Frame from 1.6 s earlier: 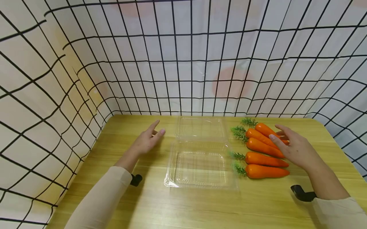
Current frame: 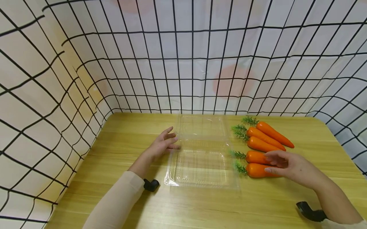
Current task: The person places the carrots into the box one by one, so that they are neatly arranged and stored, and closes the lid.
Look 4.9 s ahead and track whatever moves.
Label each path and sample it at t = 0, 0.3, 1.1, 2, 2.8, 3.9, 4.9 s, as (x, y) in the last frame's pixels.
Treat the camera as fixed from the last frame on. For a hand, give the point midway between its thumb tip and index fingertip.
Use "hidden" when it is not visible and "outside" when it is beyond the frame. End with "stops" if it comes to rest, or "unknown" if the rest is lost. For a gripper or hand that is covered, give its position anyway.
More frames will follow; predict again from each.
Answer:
clear plastic hinged box: (201, 151) (201, 151) (201, 152) (202, 150) (203, 147) (206, 140) (206, 138)
orange toy carrot: (263, 170) (263, 170) (263, 172) (268, 170) (273, 165) (257, 160) (236, 153)
left hand: (177, 132) (178, 133) (179, 132) (179, 129) (180, 128) (183, 123) (183, 124)
right hand: (265, 162) (265, 166) (262, 172) (268, 169) (273, 164) (258, 160) (238, 154)

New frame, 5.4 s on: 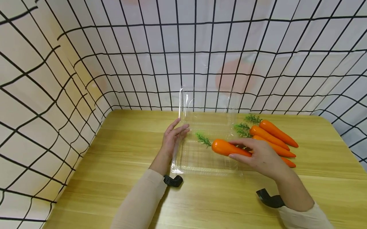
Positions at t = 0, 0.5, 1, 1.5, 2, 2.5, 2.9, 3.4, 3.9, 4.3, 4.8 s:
orange toy carrot: (229, 149) (219, 152) (209, 160) (206, 164) stops
right hand: (231, 149) (220, 153) (211, 159) (207, 163) (206, 165) (207, 164) (216, 159) (249, 155) (269, 155) (274, 155) (276, 156)

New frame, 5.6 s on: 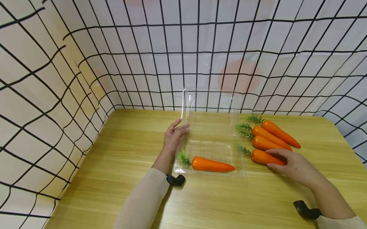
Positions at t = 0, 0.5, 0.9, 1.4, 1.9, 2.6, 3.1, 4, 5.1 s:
orange toy carrot: (268, 158) (270, 159) (274, 156) (271, 153) (261, 152) (249, 150) (240, 150) (224, 152) (214, 153)
right hand: (266, 157) (270, 158) (275, 155) (272, 153) (265, 153) (253, 151) (244, 151) (227, 153) (215, 153)

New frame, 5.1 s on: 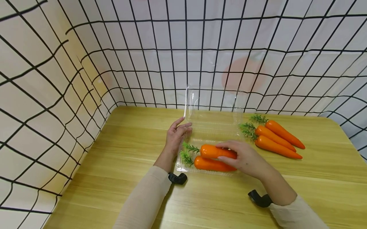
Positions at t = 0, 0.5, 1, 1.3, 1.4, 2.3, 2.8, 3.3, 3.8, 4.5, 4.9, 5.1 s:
right hand: (218, 153) (214, 152) (214, 152) (214, 153) (214, 153) (217, 149) (230, 147) (241, 147) (251, 145) (263, 146) (271, 145) (275, 143)

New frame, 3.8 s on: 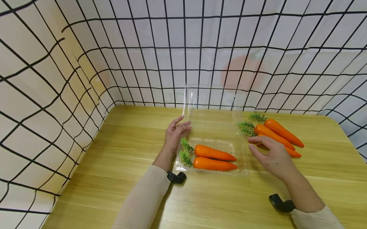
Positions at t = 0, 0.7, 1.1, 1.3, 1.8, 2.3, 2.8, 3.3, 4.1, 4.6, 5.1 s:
orange toy carrot: (267, 139) (267, 139) (267, 139) (267, 139) (267, 139) (272, 146) (273, 146) (274, 140) (265, 139) (262, 140) (258, 140)
right hand: (250, 144) (262, 145) (270, 143) (274, 142) (278, 141) (273, 147) (273, 146) (275, 141) (268, 142) (266, 142) (262, 143)

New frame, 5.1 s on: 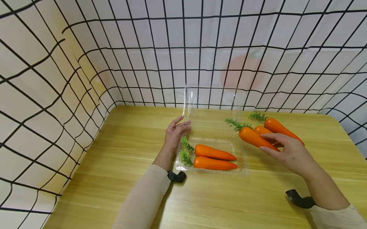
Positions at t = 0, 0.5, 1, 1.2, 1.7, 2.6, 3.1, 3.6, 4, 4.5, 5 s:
orange toy carrot: (256, 139) (250, 142) (244, 142) (240, 142) (233, 142) (220, 138) (216, 138) (213, 140) (213, 142) stops
right hand: (262, 142) (256, 145) (250, 145) (247, 145) (239, 145) (226, 140) (221, 139) (218, 141) (218, 142) (224, 138) (251, 134)

